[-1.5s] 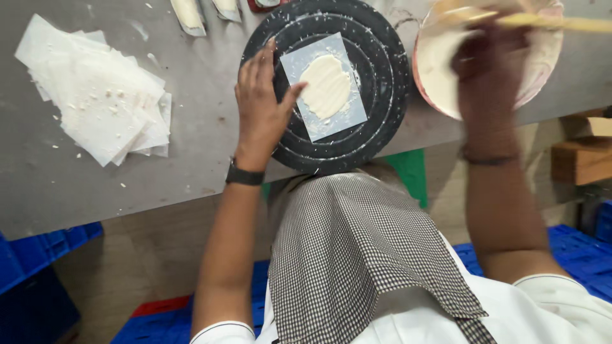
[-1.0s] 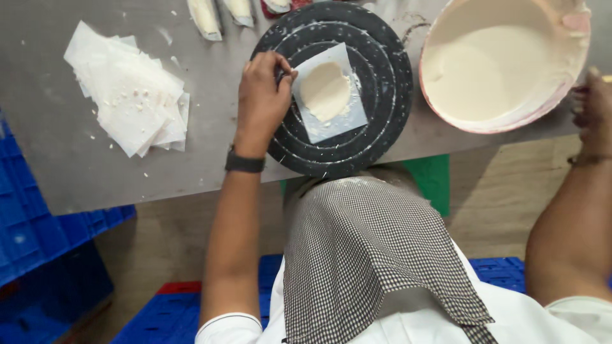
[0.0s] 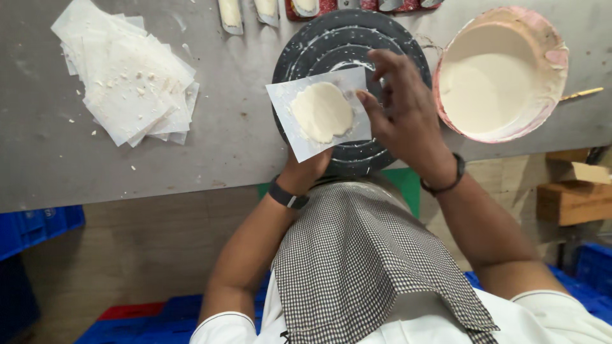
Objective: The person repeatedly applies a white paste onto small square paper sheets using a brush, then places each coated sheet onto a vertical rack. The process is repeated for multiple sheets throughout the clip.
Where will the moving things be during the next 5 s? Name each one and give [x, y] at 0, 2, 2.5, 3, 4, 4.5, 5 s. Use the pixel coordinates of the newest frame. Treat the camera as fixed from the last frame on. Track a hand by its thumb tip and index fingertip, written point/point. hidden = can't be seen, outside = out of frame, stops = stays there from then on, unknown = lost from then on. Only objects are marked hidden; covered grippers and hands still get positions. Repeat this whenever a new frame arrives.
wooden-handled brush: [580, 94] [580, 94] [580, 94] [580, 94] [580, 94] [578, 94] outside
square paper sheet: hidden hidden [142, 81] [130, 75] [353, 99] stops
left hand: [331, 127]/[330, 101] [354, 112]/[348, 111] [195, 90]/[154, 71] [76, 83]/[72, 84] [328, 121]/[320, 102] [308, 96]/[297, 76] [303, 98]/[298, 84]

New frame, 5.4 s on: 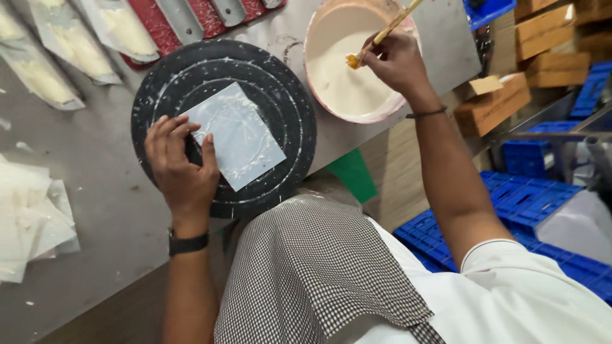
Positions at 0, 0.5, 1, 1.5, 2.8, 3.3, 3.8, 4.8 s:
wooden-handled brush: [390, 28] [407, 43] [412, 25] [260, 134] [365, 54] [369, 51] [426, 47] [266, 109]
left hand: [208, 138]/[196, 129] [210, 136]/[200, 129] [216, 141]/[195, 125] [271, 168]/[203, 115] [271, 173]/[197, 123] [254, 175]/[197, 131] [256, 160]/[184, 117] [270, 155]/[192, 106]
right hand: [363, 50]/[365, 47] [376, 35]/[377, 26] [396, 28]/[388, 34] [246, 126]/[246, 121] [319, 70]/[323, 64] [359, 54]/[356, 52] [411, 33]/[406, 35] [240, 107]/[241, 106]

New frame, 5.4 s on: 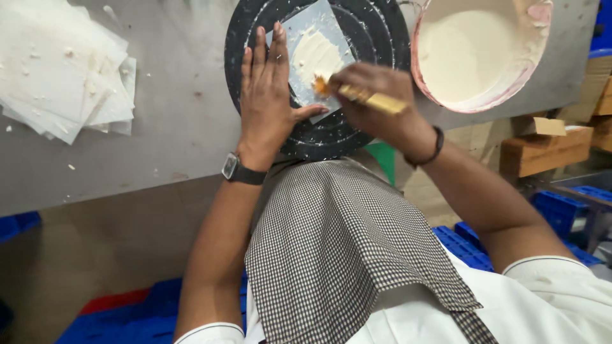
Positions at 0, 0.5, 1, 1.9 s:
wooden-handled brush: [360, 96] [531, 23] [470, 36] [359, 59]
square paper sheet: [314, 59] [314, 68] [318, 72] [322, 68]
left hand: [327, 112]/[277, 29] [313, 133]/[260, 57] [311, 93]/[269, 26] [331, 120]/[279, 38]
right hand: [335, 69]/[339, 62] [473, 19]/[488, 11] unknown

